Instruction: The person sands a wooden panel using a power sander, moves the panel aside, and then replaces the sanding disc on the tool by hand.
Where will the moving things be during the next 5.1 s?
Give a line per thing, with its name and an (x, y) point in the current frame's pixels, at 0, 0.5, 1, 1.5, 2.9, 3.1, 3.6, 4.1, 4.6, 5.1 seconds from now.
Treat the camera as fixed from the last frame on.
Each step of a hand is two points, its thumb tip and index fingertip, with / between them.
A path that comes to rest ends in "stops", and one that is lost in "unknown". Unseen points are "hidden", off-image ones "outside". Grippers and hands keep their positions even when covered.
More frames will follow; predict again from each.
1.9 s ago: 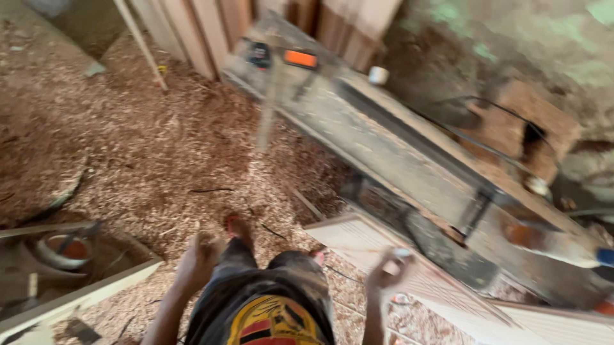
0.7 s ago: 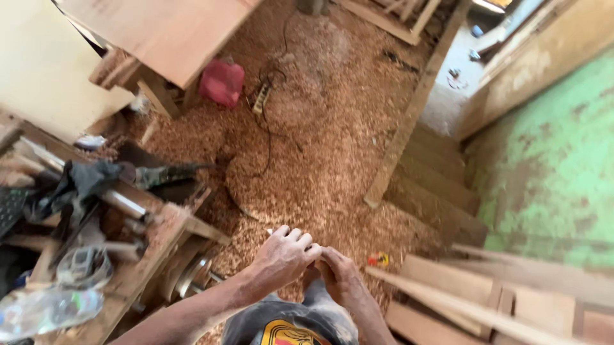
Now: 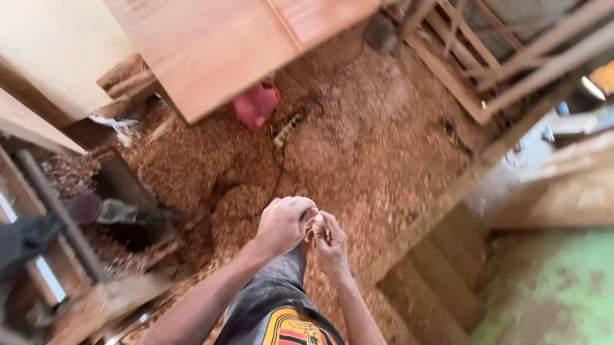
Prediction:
small white glue bottle: (319, 222) (359, 72) outside outside outside outside outside outside outside outside
square sandpaper piece with blue lettering: hidden (268, 83) (250, 49) (249, 17) hidden (256, 3) (251, 16) outside outside outside
small white glue cap: hidden (276, 68) (257, 36) outside outside outside (254, 3) outside outside outside
left hand: (311, 211)/(309, 210) (274, 70)/(276, 74) (256, 39)/(257, 45) (242, 2)/(245, 6) outside outside/(255, 5) (256, 5)/(252, 13) outside outside outside
right hand: (315, 222)/(312, 214) (358, 69)/(351, 69) outside outside outside outside outside outside outside outside

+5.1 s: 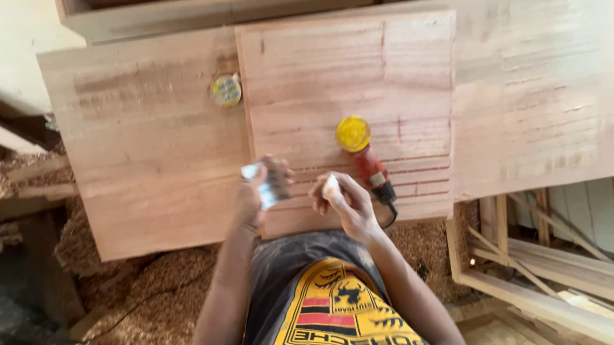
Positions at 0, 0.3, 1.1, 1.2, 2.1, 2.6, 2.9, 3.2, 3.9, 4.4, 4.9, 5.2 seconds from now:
small white glue bottle: (330, 187) (307, 203) (318, 215) (324, 213) (315, 212) (307, 207) (313, 203) (324, 205) (332, 218) (326, 220) (340, 207) (335, 210)
square sandpaper piece with blue lettering: (266, 184) (282, 212) (301, 213) (304, 215) (302, 210) (303, 216) (304, 215) (304, 214) (307, 200) (324, 203) (326, 204) (334, 209)
left hand: (262, 165)/(270, 155) (263, 192)/(287, 173) (286, 192)/(305, 183) (295, 203)/(311, 183) (270, 194)/(302, 176) (274, 196)/(312, 183) (280, 196)/(310, 182) (278, 193)/(307, 179) (276, 182)/(306, 167) (295, 182)/(324, 166) (298, 184)/(329, 165) (307, 187)/(342, 171)
right hand: (331, 191)/(321, 181) (305, 206)/(294, 197) (315, 225)/(315, 208) (319, 223)/(319, 206) (315, 221)/(319, 207) (312, 215)/(314, 203) (322, 212)/(323, 201) (337, 211)/(334, 203) (343, 221)/(344, 219) (335, 226)/(338, 222) (344, 214)/(353, 207) (346, 213)/(347, 210)

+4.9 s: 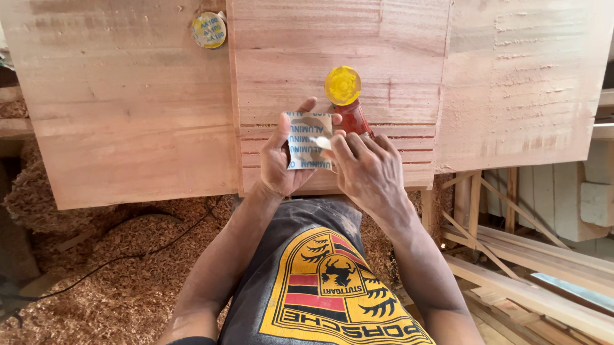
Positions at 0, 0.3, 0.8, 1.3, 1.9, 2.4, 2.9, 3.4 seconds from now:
small white glue bottle: (323, 143) (317, 147) (316, 158) (313, 153) (327, 144) (342, 161) (438, 127) (446, 97)
square sandpaper piece with blue lettering: (309, 141) (316, 147) (311, 146) (306, 143) (306, 142) (310, 130) (336, 129) (360, 139)
left hand: (280, 115)/(314, 100) (289, 119)/(328, 108) (285, 119)/(319, 105) (278, 120)/(311, 102) (276, 119)/(306, 97) (281, 108)/(308, 86) (317, 112)/(337, 92) (341, 125)/(353, 105)
right hand: (326, 150)/(337, 144) (328, 152)/(330, 147) (329, 158)/(328, 155) (322, 155)/(326, 151) (324, 152)/(333, 152) (342, 162)/(340, 159) (435, 130)/(437, 128) (441, 96)/(452, 94)

